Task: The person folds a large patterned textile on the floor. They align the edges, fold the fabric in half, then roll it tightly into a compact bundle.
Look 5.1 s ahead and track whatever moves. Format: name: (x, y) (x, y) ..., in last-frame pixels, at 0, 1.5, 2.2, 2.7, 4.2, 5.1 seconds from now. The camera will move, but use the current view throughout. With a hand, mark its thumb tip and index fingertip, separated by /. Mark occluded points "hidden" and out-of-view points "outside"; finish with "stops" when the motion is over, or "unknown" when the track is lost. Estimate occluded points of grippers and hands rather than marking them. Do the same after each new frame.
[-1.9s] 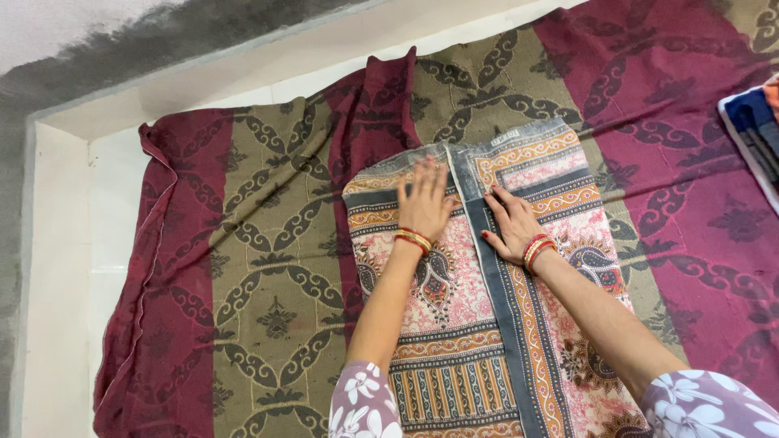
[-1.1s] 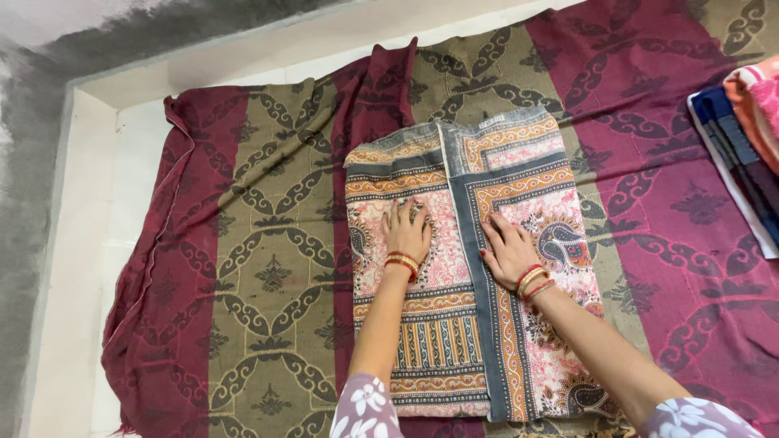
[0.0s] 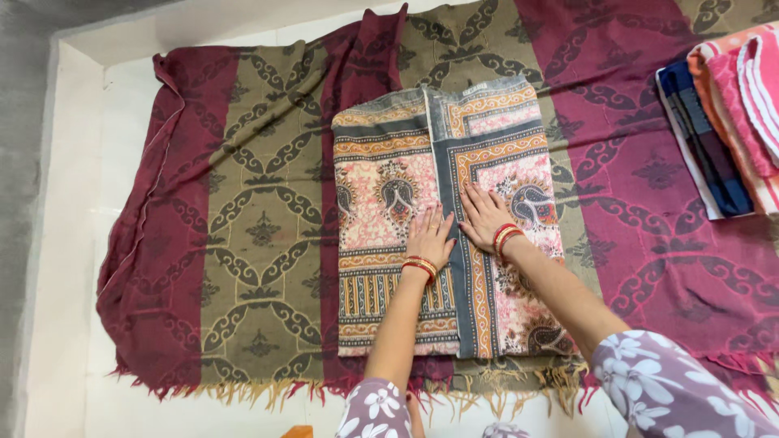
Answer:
pink and orange paisley textile: (448, 219) (453, 223) (405, 229) (395, 227) (420, 238) (463, 208)
left hand: (452, 241)/(450, 212) (496, 276)/(474, 247) (380, 260)/(401, 246) (358, 241)/(371, 224) (393, 223)/(380, 219) (524, 242)/(529, 215)
right hand: (461, 225)/(464, 194) (542, 238)/(558, 214) (404, 260)/(407, 217) (387, 242)/(389, 204) (453, 211)/(453, 194) (550, 240)/(567, 246)

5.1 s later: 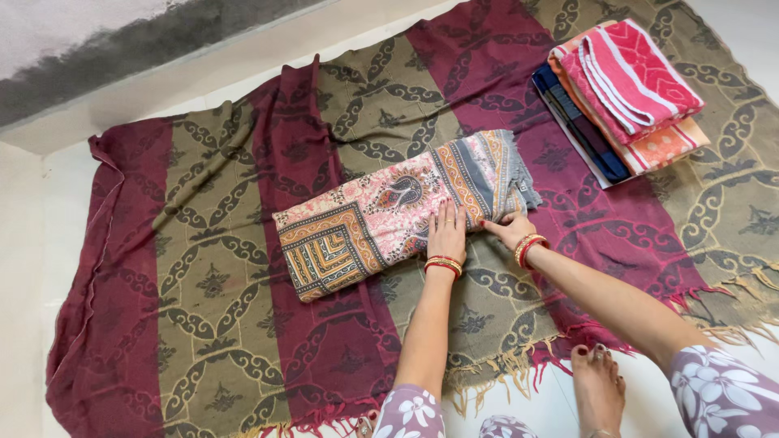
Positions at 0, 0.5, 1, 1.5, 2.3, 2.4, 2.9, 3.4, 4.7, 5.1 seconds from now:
pink and orange paisley textile: (402, 209) (409, 209) (417, 200) (415, 197) (416, 198) (416, 197) (413, 198) (413, 194) (431, 201) (430, 194)
left hand: (461, 230)/(459, 205) (482, 221)/(484, 194) (476, 219)/(475, 189) (504, 205)/(476, 188) (491, 226)/(475, 179) (489, 223)/(475, 181) (497, 206)/(480, 186) (480, 165)/(464, 161) (510, 232)/(503, 207) (491, 193)/(483, 177)
right hand: (485, 226)/(503, 230) (509, 220)/(519, 215) (513, 219)/(507, 205) (494, 210)/(498, 203) (531, 184)/(529, 182) (531, 186)/(534, 181) (529, 208)/(540, 180) (529, 132)/(527, 125) (566, 125)/(539, 131) (539, 126)/(540, 119)

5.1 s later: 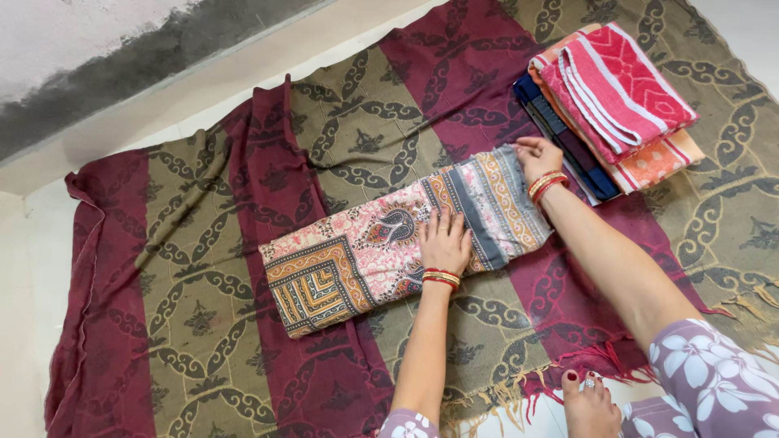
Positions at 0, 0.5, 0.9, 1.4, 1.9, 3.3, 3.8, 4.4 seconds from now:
pink and orange paisley textile: (402, 238) (399, 241) (398, 240) (399, 240) (399, 240) (399, 240) (402, 248) (384, 230)
left hand: (468, 231)/(459, 213) (458, 243)/(434, 217) (449, 239)/(434, 213) (381, 283)/(367, 255) (316, 285)/(303, 256) (337, 272)/(329, 242) (313, 249)/(304, 228) (277, 237)/(273, 221)
right hand: (519, 148)/(519, 139) (463, 246)/(454, 218) (468, 234)/(471, 199) (455, 247)/(451, 216) (421, 247)/(425, 219) (370, 257)/(371, 224) (431, 208)/(433, 180) (438, 190)/(434, 171)

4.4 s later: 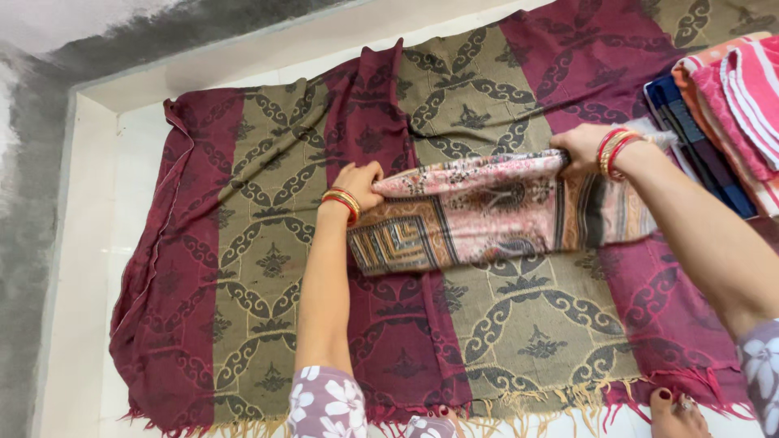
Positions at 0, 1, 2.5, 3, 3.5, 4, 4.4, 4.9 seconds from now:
pink and orange paisley textile: (505, 207) (509, 223) (502, 207) (510, 202) (513, 203) (513, 202) (524, 198) (524, 198)
left hand: (379, 195)/(378, 179) (388, 270)/(362, 241) (523, 213)/(514, 179) (513, 215)/(503, 180) (496, 225)/(482, 193) (492, 227)/(480, 194) (490, 230)/(478, 196) (477, 232)/(465, 200)
right hand: (562, 179)/(559, 158) (582, 240)/(596, 227) (595, 146)/(609, 143) (607, 179)/(617, 160) (644, 220)/(645, 218) (653, 251)/(667, 249) (589, 223)/(600, 207) (574, 217)/(611, 191)

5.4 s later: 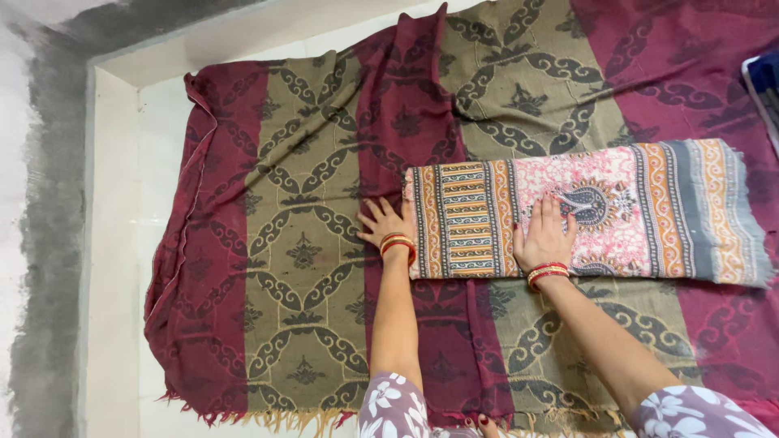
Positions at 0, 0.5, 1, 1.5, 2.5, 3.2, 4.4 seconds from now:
left hand: (405, 202)/(380, 194) (404, 178)/(403, 171) (405, 169)/(401, 182) (406, 178)/(406, 178) (394, 183)/(398, 170) (376, 180)/(376, 176) (392, 185)/(387, 191)

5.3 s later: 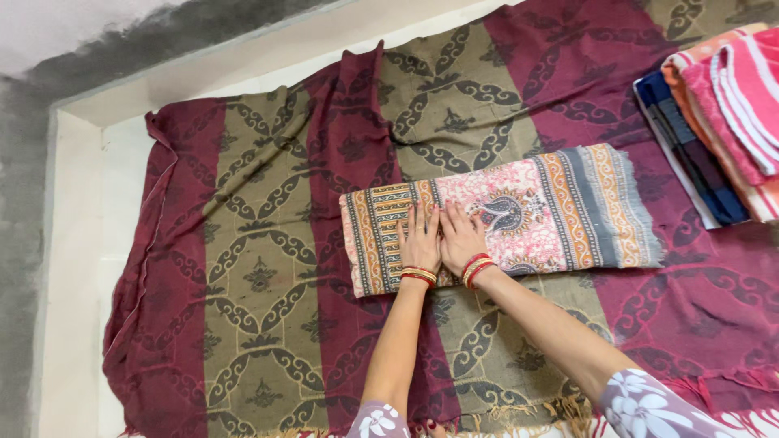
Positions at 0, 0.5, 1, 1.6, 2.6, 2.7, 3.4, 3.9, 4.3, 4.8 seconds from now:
pink and orange paisley textile: (494, 221) (494, 221) (494, 221) (502, 221) (512, 213) (512, 213) (512, 213) (512, 213) (515, 216) (531, 239)
left hand: (437, 232)/(429, 205) (453, 234)/(439, 206) (548, 246)/(526, 207) (621, 211)/(599, 173) (618, 214)/(599, 173) (617, 214)/(590, 171) (614, 217)/(579, 176) (554, 221)/(539, 198) (458, 206)/(459, 175) (422, 217)/(427, 199)
right hand: (442, 238)/(444, 211) (621, 201)/(659, 180) (573, 185)/(575, 149) (633, 150)/(629, 148) (666, 117)/(674, 104) (623, 154)/(621, 133) (616, 164)/(635, 130) (564, 172)/(578, 141) (574, 183)/(556, 148) (604, 190)/(598, 167)

